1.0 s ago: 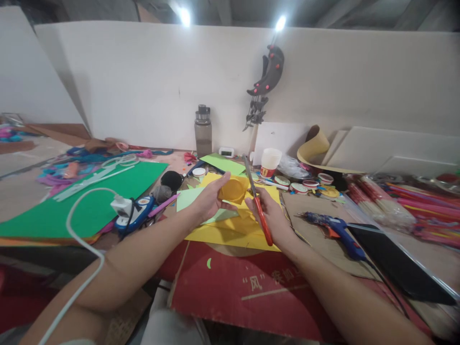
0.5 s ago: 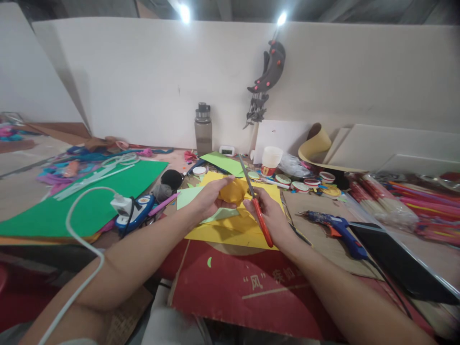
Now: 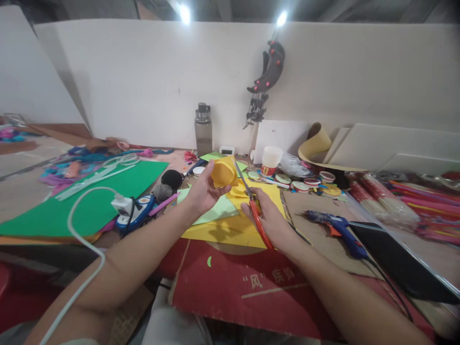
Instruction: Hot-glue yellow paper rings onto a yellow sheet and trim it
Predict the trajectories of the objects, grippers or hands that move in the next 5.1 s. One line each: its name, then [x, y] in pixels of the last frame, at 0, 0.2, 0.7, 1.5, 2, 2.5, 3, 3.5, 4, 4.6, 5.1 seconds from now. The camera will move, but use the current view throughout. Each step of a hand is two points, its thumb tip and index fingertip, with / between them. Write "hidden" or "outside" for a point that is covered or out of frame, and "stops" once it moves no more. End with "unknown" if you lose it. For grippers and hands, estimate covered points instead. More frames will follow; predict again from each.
yellow paper ring glued on yellow backing: [224, 173] [226, 176] [226, 176] [224, 177] [223, 176] [229, 180] [229, 180] [227, 180] [230, 174] [235, 180] [235, 180]
left hand: [214, 161]/[221, 163] [216, 162]/[223, 167] [217, 161]/[226, 168] [218, 161]/[226, 167] [218, 160]/[227, 167] [225, 165]/[234, 171] [226, 163]/[234, 171] [226, 163]/[232, 172] [226, 162]/[227, 168] [234, 171]/[235, 173] [234, 171]/[235, 175]
right hand: [240, 204]/[244, 194] [240, 204]/[241, 198] [240, 206]/[241, 204] [238, 206]/[240, 206] [238, 206]/[242, 209] [241, 206]/[241, 204] [240, 206]/[243, 207] [239, 207]/[248, 213] [243, 202]/[251, 212] [243, 203]/[248, 204] [244, 203]/[248, 205]

